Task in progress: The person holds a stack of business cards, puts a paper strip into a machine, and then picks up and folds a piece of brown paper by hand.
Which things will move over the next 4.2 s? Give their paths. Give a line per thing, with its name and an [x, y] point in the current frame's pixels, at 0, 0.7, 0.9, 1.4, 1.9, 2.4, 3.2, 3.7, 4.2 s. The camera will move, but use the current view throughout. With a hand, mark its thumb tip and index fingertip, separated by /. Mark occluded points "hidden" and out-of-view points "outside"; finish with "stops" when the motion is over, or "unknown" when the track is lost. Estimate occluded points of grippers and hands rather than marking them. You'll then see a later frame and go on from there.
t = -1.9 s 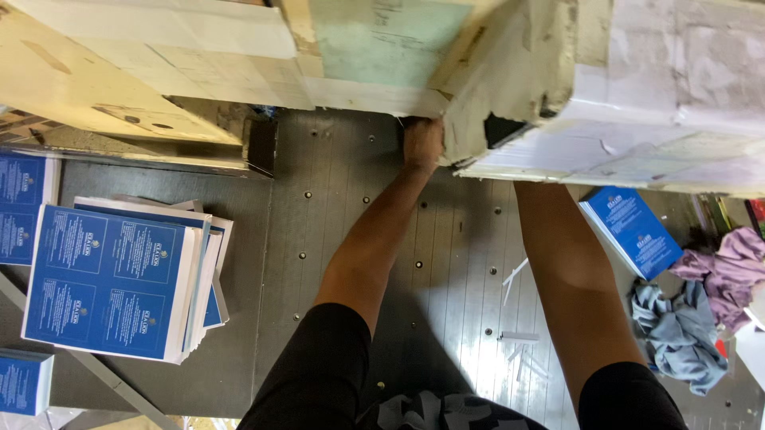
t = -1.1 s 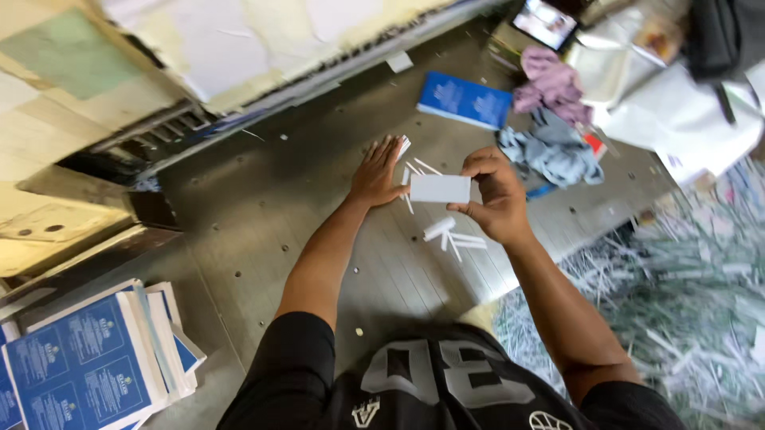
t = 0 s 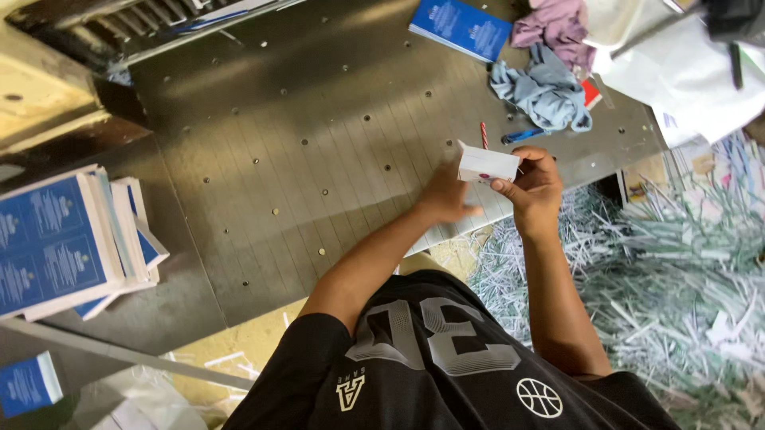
stack of white business cards with pink logo: [488, 165] [412, 182] [412, 182] [419, 192] [428, 205] [429, 212] [427, 197] stops
left hand: [488, 217]/[479, 160] [419, 191]/[409, 167] [413, 198]/[385, 168] [418, 205]/[399, 181] [417, 223]/[405, 178] [405, 231]/[404, 179] [408, 219]/[396, 162] [408, 216]/[402, 163] [405, 217]/[402, 165]
right hand: [489, 185]/[516, 161] [420, 192]/[421, 167] [433, 193]/[433, 146] [438, 186]/[428, 162] [448, 209]/[437, 191] [452, 211]/[444, 203] [449, 201]/[438, 187] [454, 190]/[445, 187] [454, 185]/[443, 184]

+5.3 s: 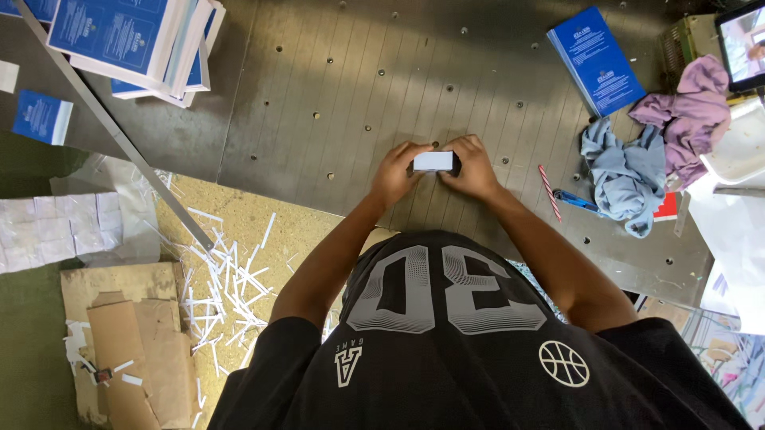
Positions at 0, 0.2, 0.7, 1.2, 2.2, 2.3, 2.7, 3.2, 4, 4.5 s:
stack of white business cards with pink logo: [433, 161] [432, 161] [433, 160] [430, 178] [443, 159] [449, 165] [464, 194] [464, 189] [447, 159] [440, 163]
left hand: [430, 173]/[437, 145] [429, 173]/[436, 149] [431, 176]/[435, 151] [437, 185]/[434, 163] [438, 179]/[426, 149] [439, 176]/[429, 139] [443, 191]/[435, 194] [440, 192]/[440, 200] [419, 170]/[412, 154] [412, 176]/[403, 158]
right hand: [438, 174]/[438, 152] [431, 181]/[453, 143] [443, 178]/[451, 142] [431, 193]/[426, 172] [452, 177]/[470, 147] [462, 178]/[480, 154] [494, 207]/[503, 222] [489, 208]/[496, 208] [480, 159]/[477, 146] [471, 164]/[470, 147]

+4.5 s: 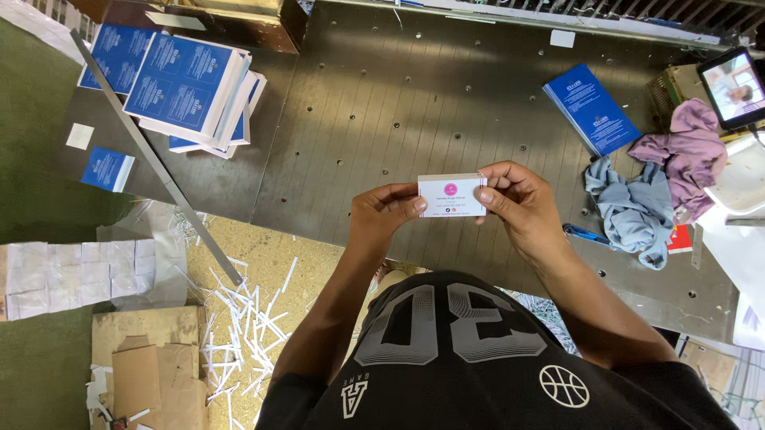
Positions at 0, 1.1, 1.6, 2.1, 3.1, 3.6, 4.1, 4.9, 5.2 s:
stack of white business cards with pink logo: [452, 196] [433, 202] [330, 196] [199, 197] [194, 173] stops
left hand: [428, 208]/[420, 193] [413, 213]/[406, 200] [317, 208]/[317, 202] [194, 204]/[201, 203] [202, 172]/[192, 177] [204, 170]/[202, 174] [196, 173]/[194, 169] [187, 162]/[181, 159] [231, 168]/[224, 177]
right hand: [480, 195]/[478, 182] [460, 201]/[459, 188] [367, 182]/[366, 180] [360, 185]/[364, 177] [361, 171]/[367, 174] [363, 175]/[366, 171] [361, 177]/[362, 175] [365, 177]/[365, 175] [368, 182]/[373, 179]

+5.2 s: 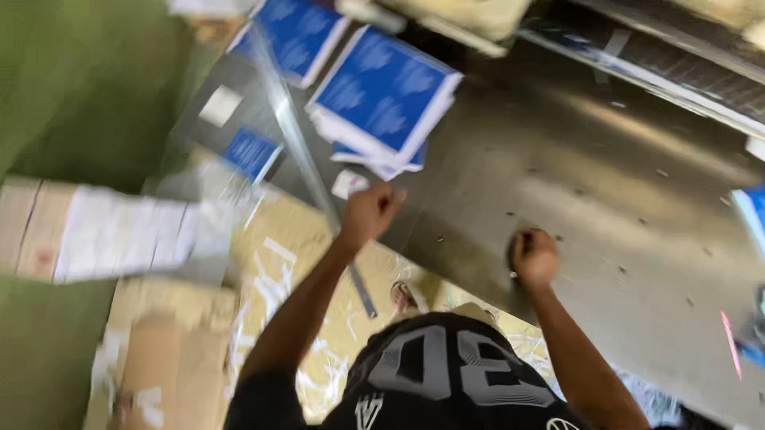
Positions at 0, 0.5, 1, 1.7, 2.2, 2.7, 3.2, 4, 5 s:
left hand: [401, 204]/[387, 212] [464, 281]/[455, 285] [451, 262]/[447, 277] [512, 231]/[499, 231] [588, 88]/[564, 52] [589, 72]/[598, 61] [598, 81]/[596, 82] [620, 100]/[624, 82] [663, 95]/[649, 88]
right hand: [519, 237]/[525, 235] [508, 266]/[514, 264] [560, 345]/[565, 350] [698, 364]/[680, 349] [653, 367]/[637, 362] [655, 361]/[642, 356] [660, 353]/[639, 357] [651, 364]/[639, 360] [646, 365]/[628, 355]

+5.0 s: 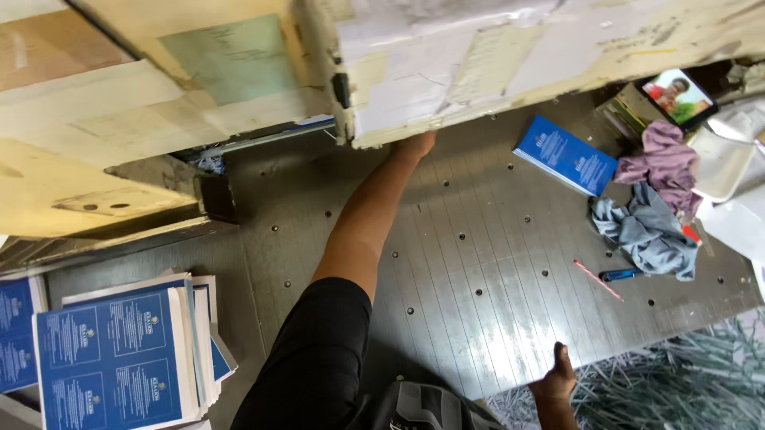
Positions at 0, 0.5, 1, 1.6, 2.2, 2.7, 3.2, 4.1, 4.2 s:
left hand: [418, 123]/[405, 115] [442, 129]/[424, 126] [401, 164]/[361, 131] [508, 371]/[523, 341] [507, 376]/[510, 357] [541, 366]/[543, 339] [544, 370]/[522, 358] [548, 392]/[557, 372] [513, 397]/[529, 358]
right hand: [562, 352]/[547, 339] [534, 370]/[559, 337] [559, 349]/[544, 339] [590, 339]/[641, 356] [517, 372]/[477, 363] [497, 338]/[492, 347] [498, 373]/[507, 359] [557, 420]/[534, 395] [556, 390]/[539, 376]

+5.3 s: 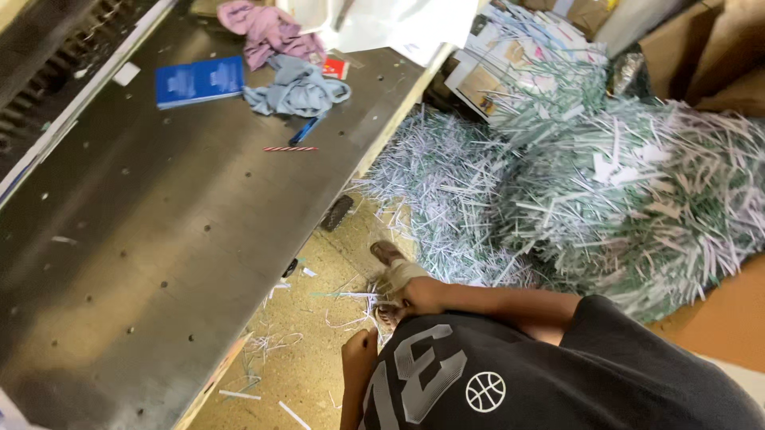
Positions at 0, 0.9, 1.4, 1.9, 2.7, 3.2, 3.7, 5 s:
left hand: [375, 334]/[364, 357] [428, 229]/[418, 248] [431, 189]/[424, 208] [428, 202]/[424, 204] [403, 248]/[406, 265] [353, 317]/[359, 327] [301, 344]/[318, 354] [196, 329]/[146, 317]
right hand: [397, 323]/[408, 314] [450, 210]/[446, 201] [446, 189]/[444, 182] [445, 203]/[438, 196] [416, 245]/[405, 247] [378, 310]/[367, 315] [328, 330]/[323, 327] [155, 345]/[150, 349]

